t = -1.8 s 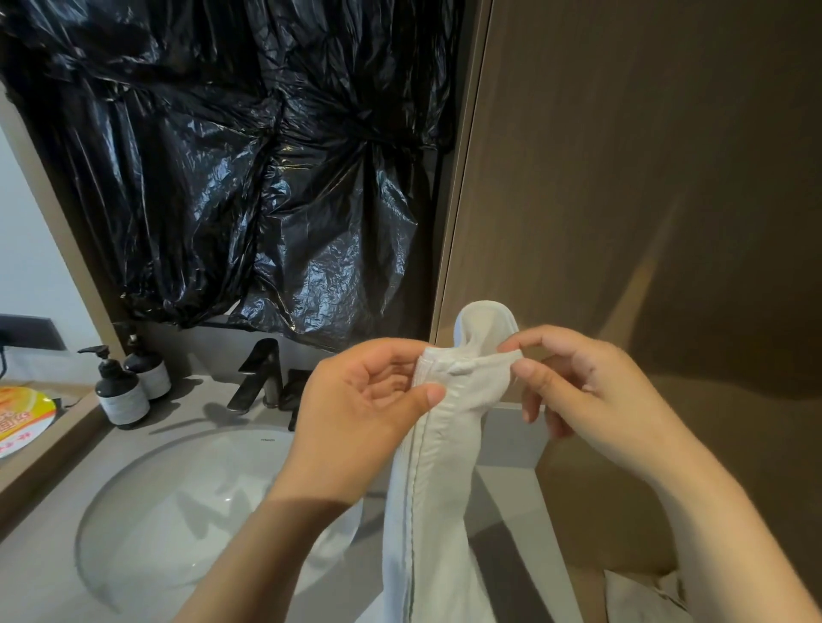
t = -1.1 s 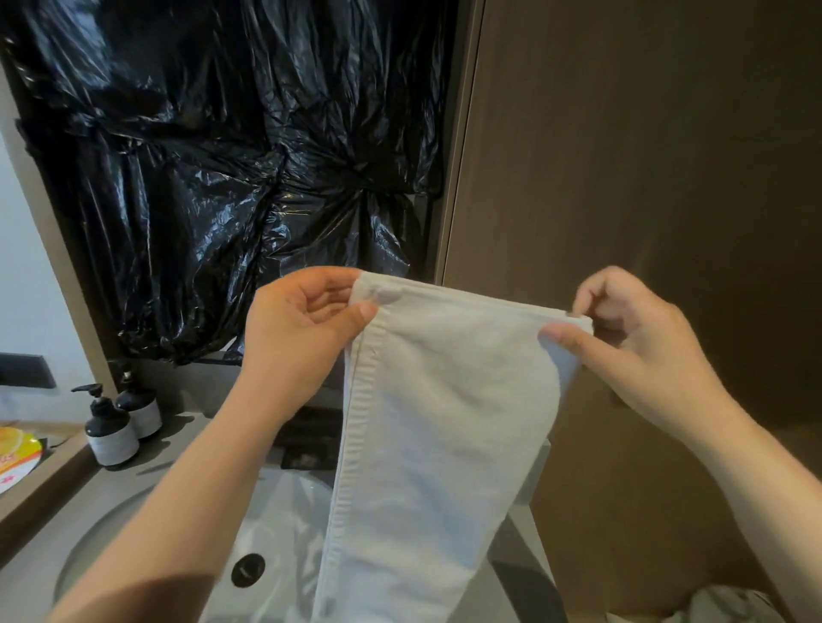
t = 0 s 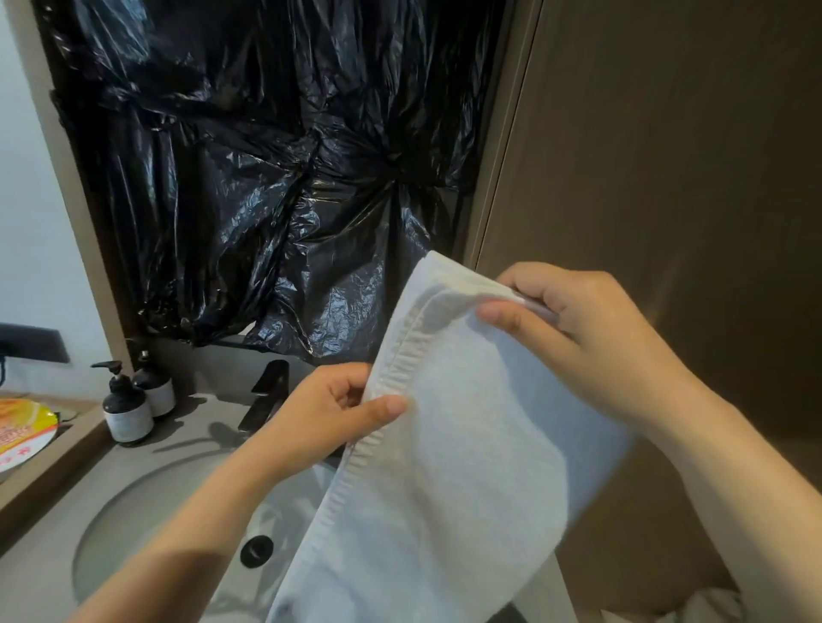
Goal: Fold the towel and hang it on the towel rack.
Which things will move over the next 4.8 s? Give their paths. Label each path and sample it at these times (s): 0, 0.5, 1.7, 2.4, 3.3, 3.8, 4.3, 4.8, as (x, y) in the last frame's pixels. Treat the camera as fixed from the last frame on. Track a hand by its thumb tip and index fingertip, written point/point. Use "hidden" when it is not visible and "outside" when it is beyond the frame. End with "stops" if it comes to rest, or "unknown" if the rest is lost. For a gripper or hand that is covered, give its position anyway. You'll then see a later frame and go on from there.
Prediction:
white hand towel: (450, 469) (455, 504) outside outside outside outside stops
left hand: (411, 399)/(410, 399) (438, 407)/(425, 418) (508, 616)/(505, 591) outside/(349, 609) outside outside outside outside/(427, 589)
right hand: (481, 299)/(491, 320) (590, 359)/(588, 392) outside (449, 619)/(443, 593) (429, 572)/(430, 562) (424, 568)/(425, 566) (426, 562)/(431, 569) (496, 588)/(502, 583)

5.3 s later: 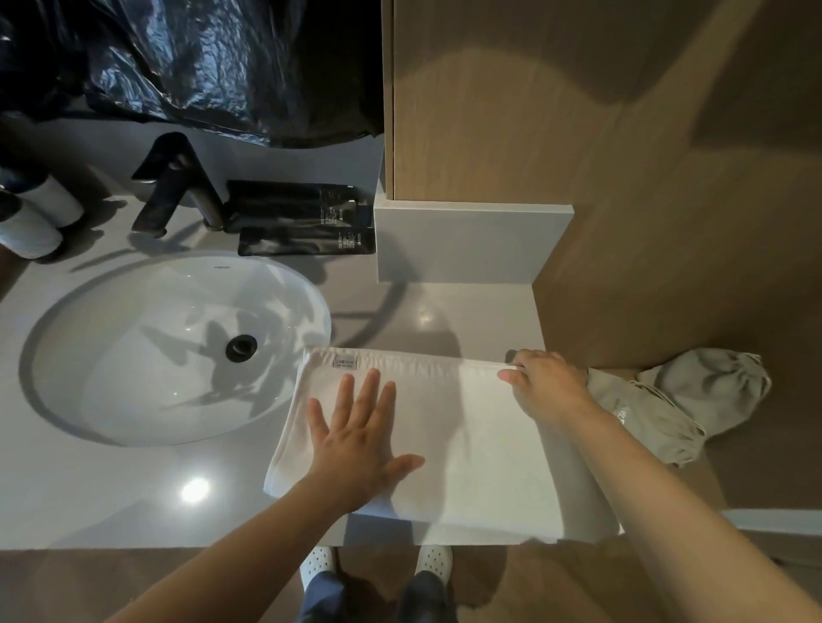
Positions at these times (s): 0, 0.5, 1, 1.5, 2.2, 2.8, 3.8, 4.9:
white hand towel: (443, 444) (443, 447) (381, 457) (375, 456) (370, 458) (370, 458) (400, 447) hidden
left hand: (422, 453)/(385, 378) (392, 459)/(359, 388) (382, 460)/(359, 396) (395, 468)/(361, 394) (446, 446)/(438, 381) (501, 421)/(498, 364) (534, 372)/(506, 353) unknown
right hand: (502, 364)/(515, 371) (483, 373)/(491, 375) (416, 382)/(428, 378) (448, 376)/(456, 371) (476, 415)/(486, 373) (579, 487)/(603, 470) (582, 493)/(597, 513) unknown

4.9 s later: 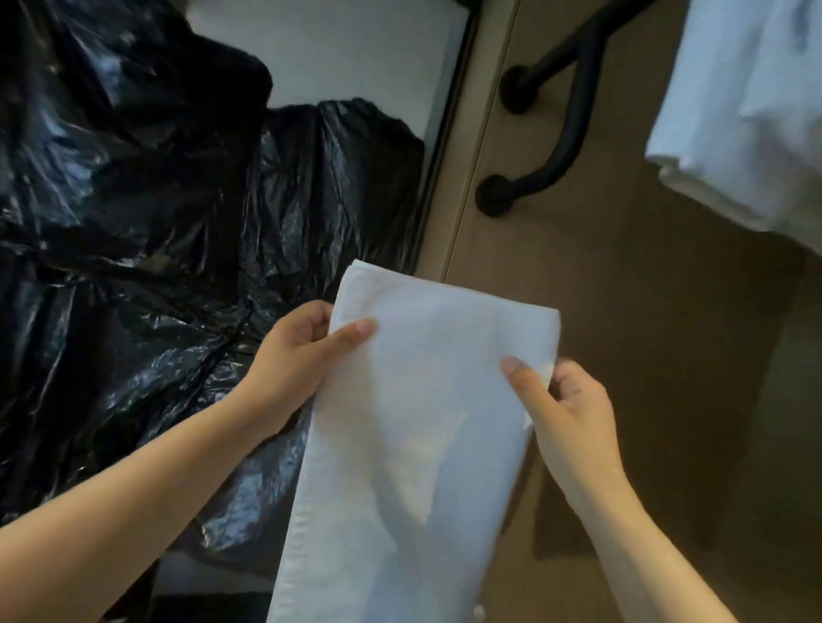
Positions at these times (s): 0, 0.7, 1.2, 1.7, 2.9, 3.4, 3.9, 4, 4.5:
white hand towel: (417, 450) (480, 265) (456, 246) (483, 213) (547, 173) (525, 181) (505, 177) (504, 176) (524, 166)
left hand: (370, 323)/(358, 330) (413, 154)/(423, 185) (437, 118)/(440, 153) (438, 76)/(441, 113) (518, 44)/(506, 76) (501, 103)/(503, 130) (499, 93)/(492, 119) (499, 93)/(489, 119) (529, 26)/(509, 61)
right hand: (510, 361)/(506, 376) (561, 90)/(562, 128) (546, 183)/(547, 204) (551, 1)/outside outside outside (565, 52)/outside (569, 64)/outside outside

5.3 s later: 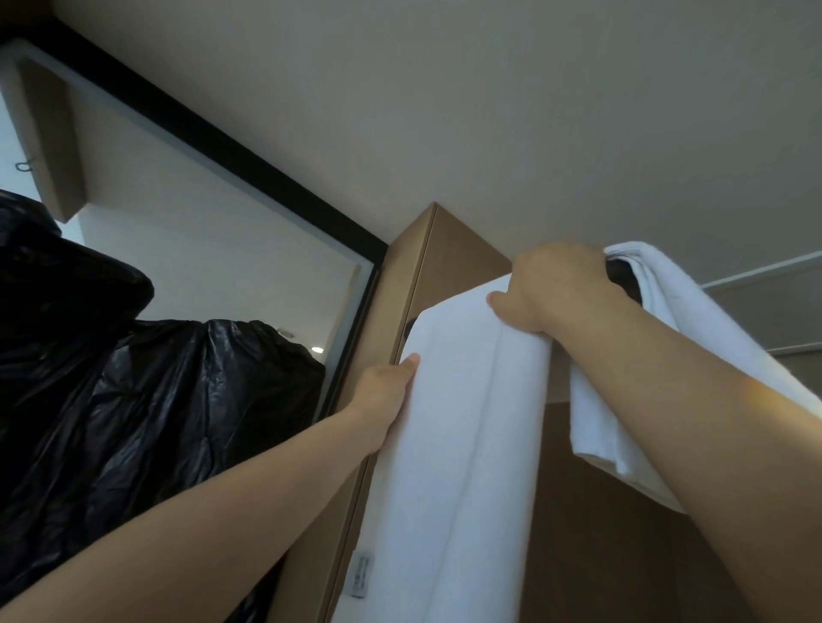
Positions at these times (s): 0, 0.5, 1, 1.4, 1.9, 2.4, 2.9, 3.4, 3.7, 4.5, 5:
white hand towel: (456, 450) (451, 450) (465, 437) (460, 407) (468, 419) (466, 419) (472, 396) (485, 382) (475, 385) (475, 388) (478, 391)
left hand: (415, 354)/(422, 381) (412, 355)/(418, 386) (409, 326)/(408, 352) (423, 309)/(414, 336) (410, 329)/(418, 355) (413, 366)/(424, 386) (407, 329)/(409, 355) (420, 309)/(422, 337) (408, 321)/(407, 352) (405, 326)/(404, 350) (422, 355)/(409, 357)
right hand: (501, 284)/(520, 278) (477, 359)/(514, 257) (495, 302)/(497, 263) (515, 266)/(529, 260) (495, 293)/(526, 282) (497, 344)/(525, 256) (509, 292)/(503, 251) (532, 263)/(534, 254) (528, 269)/(532, 262) (529, 304)/(523, 258) (503, 314)/(508, 252)

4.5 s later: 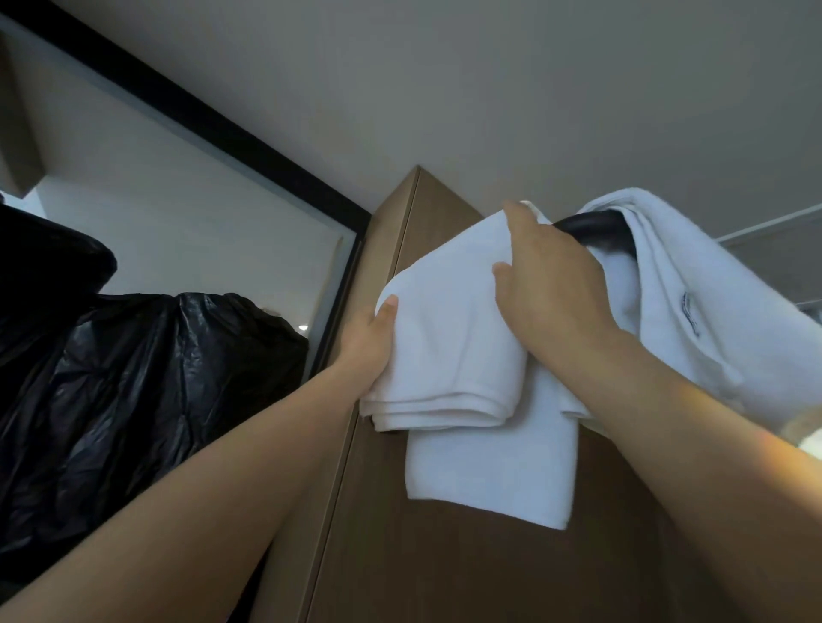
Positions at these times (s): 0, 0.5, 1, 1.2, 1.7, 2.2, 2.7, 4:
white hand towel: (462, 353) (465, 356) (469, 345) (472, 343) (468, 343) (483, 345) (478, 339) (457, 345)
left hand: (388, 294)/(389, 319) (406, 322)/(394, 325) (424, 373)/(434, 336) (418, 365)/(436, 342) (414, 366)/(428, 329) (476, 366)/(451, 311) (456, 396)/(423, 400) (413, 425)/(425, 411)
right hand: (516, 262)/(509, 213) (489, 273)/(493, 206) (517, 283)/(519, 258) (561, 338)/(548, 291) (522, 439)/(522, 355) (549, 411)/(622, 307) (525, 437)/(617, 320) (480, 395)/(504, 409)

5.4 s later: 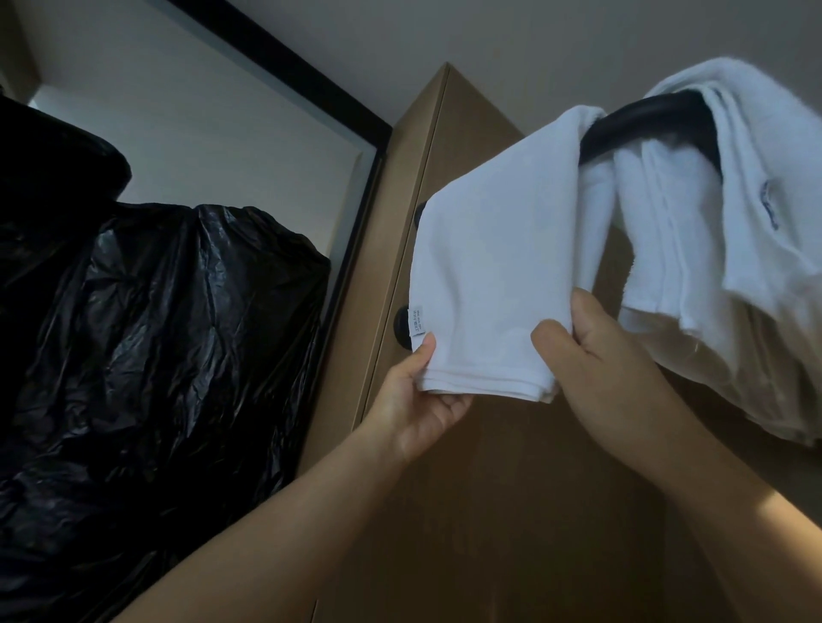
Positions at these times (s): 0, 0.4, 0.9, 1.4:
left hand: (445, 339)/(462, 343) (432, 343)/(454, 344) (423, 345)/(455, 350) (413, 379)/(405, 377)
right hand: (536, 320)/(533, 332) (532, 334)/(545, 341) (529, 348)/(532, 329) (553, 415)/(607, 403)

